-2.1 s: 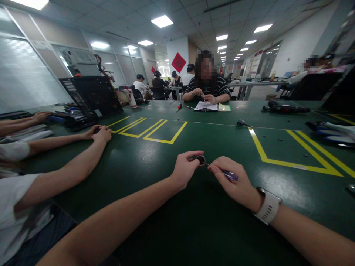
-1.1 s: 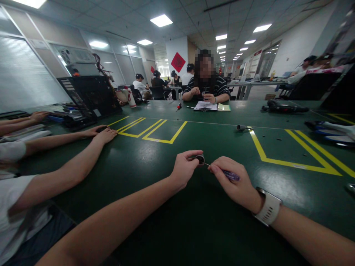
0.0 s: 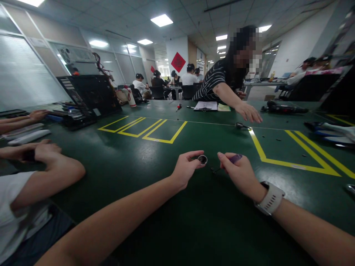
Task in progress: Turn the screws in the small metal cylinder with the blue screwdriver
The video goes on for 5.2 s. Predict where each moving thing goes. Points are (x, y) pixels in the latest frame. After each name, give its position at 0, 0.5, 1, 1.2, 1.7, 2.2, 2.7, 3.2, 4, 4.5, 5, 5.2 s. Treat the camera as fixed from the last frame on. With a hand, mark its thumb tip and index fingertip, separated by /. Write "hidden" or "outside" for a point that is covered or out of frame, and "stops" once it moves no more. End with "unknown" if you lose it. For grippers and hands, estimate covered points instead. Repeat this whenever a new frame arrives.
blue screwdriver: (232, 160) (233, 160) (224, 177) (223, 181) (218, 186) (212, 187) (215, 188) (232, 159) (231, 159) (227, 166) (225, 172) (222, 174)
right hand: (217, 154)/(223, 168) (221, 153)/(220, 164) (211, 171)/(209, 176) (209, 175)/(208, 179) (206, 179)/(207, 183) (202, 184)/(205, 187) (203, 182)/(206, 186) (225, 147)/(227, 159) (223, 149)/(223, 163) (214, 162)/(211, 168) (210, 167)/(207, 171) (210, 168)/(206, 172)

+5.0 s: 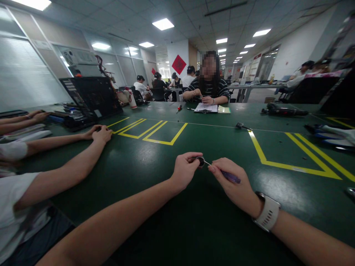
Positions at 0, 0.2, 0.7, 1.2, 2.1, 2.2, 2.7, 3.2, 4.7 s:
blue screwdriver: (225, 174) (223, 176) (241, 156) (242, 168) (241, 173) (240, 170) (242, 172) (243, 171) (237, 171)
small metal cylinder: (200, 162) (200, 161) (203, 161) (215, 162) (218, 166) (217, 167) (217, 166) (215, 164) (219, 169)
left hand: (201, 160)/(204, 154) (201, 160)/(204, 154) (205, 169)/(207, 156) (223, 169)/(219, 163) (227, 171)/(222, 169) (225, 170)/(221, 169) (227, 172)/(221, 170) (223, 168)/(219, 167) (227, 174)/(224, 172)
right hand: (211, 169)/(208, 173) (210, 170)/(207, 174) (228, 150)/(226, 159) (251, 165)/(243, 171) (246, 167)/(238, 170) (246, 168)/(238, 173) (245, 165)/(239, 168) (248, 164)/(242, 167) (244, 168)/(238, 176)

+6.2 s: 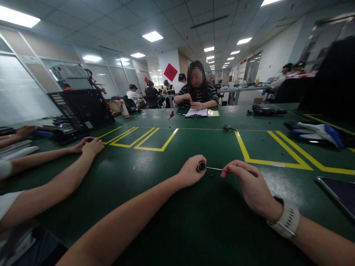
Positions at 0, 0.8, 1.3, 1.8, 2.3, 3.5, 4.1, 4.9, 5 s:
small metal cylinder: (201, 167) (204, 171) (205, 173) (204, 170) (203, 168) (203, 171) stops
left hand: (205, 171)/(206, 167) (210, 173)/(209, 172) (209, 175)/(209, 174) (207, 172)/(207, 170) (207, 172)/(207, 170) (205, 172)/(206, 170) (204, 173)/(208, 172) stops
right hand: (228, 166)/(224, 173) (225, 165)/(220, 171) (224, 165)/(220, 172) (225, 165)/(222, 170) (227, 166)/(224, 172) (223, 166)/(218, 173) (221, 169)/(217, 177) (222, 166)/(218, 174) (223, 165)/(219, 172)

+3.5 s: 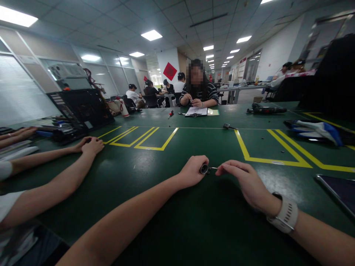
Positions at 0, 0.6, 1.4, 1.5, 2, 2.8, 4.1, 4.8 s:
blue screwdriver: (217, 168) (216, 170) (217, 171) (218, 170) (219, 171) (225, 168) (199, 157) (250, 134)
small metal cylinder: (204, 169) (205, 172) (205, 173) (205, 171) (205, 171) (199, 163) (191, 160) (243, 140)
left hand: (205, 170)/(206, 169) (204, 172)/(208, 171) (204, 172)/(208, 171) (205, 172)/(208, 171) (204, 171)/(207, 170) (203, 167)/(203, 163) (192, 149)/(193, 152) (197, 152)/(198, 155)
right hand: (223, 164)/(218, 171) (221, 167)/(217, 175) (222, 164)/(218, 172) (223, 163)/(219, 171) (225, 163)/(221, 169) (228, 162)/(226, 167) (201, 170)/(197, 168) (244, 144)/(245, 142)

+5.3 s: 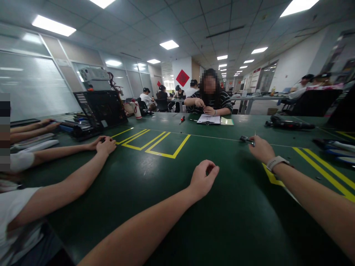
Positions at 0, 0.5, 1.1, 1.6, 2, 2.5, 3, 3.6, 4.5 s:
blue screwdriver: (255, 135) (249, 148) (236, 171) (239, 175) (284, 157) (283, 162) (283, 206) (259, 255) (259, 222)
small metal cylinder: (275, 160) (280, 162) (280, 162) (280, 162) (277, 158) (273, 162) (260, 197) (231, 231) (232, 233)
small metal cylinder: (245, 140) (240, 140) (226, 184) (229, 189) (234, 201) (246, 206) (246, 174) (226, 163) (226, 163)
left hand: (218, 167)/(217, 171) (217, 166)/(217, 169) (228, 191)/(228, 175) (233, 192)/(230, 179) (232, 199)/(234, 186) (236, 200)/(243, 188) (240, 174)/(243, 167) (243, 180)/(243, 170) (242, 265)/(237, 237)
right hand: (246, 143)/(248, 139) (237, 138)/(239, 135) (228, 185)/(230, 170) (232, 189)/(233, 176) (269, 159)/(272, 153) (271, 165)/(271, 161) (277, 213)/(267, 200) outside/(242, 254) (246, 218)/(238, 213)

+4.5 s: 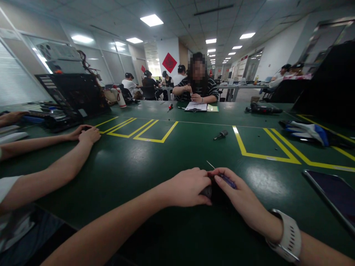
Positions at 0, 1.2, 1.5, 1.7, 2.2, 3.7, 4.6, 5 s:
blue screwdriver: (224, 177) (264, 199) (247, 208) (242, 209) (236, 220) (248, 198) (253, 185) (251, 188)
small metal cylinder: (207, 191) (201, 166) (207, 171) (207, 173) (204, 176) (203, 170) (207, 172) (207, 172)
left hand: (211, 206)/(210, 192) (204, 174)/(206, 159) (209, 179)/(210, 163) (211, 180)/(211, 166) (209, 178)/(211, 169) (205, 176)/(207, 164) (209, 177)/(209, 164) (209, 178)/(210, 165)
right hand: (215, 175)/(211, 175) (244, 188)/(240, 200) (234, 204)/(226, 197) (230, 205)/(222, 199) (227, 210)/(217, 206) (230, 190)/(229, 206) (239, 177)/(235, 186) (236, 179)/(234, 190)

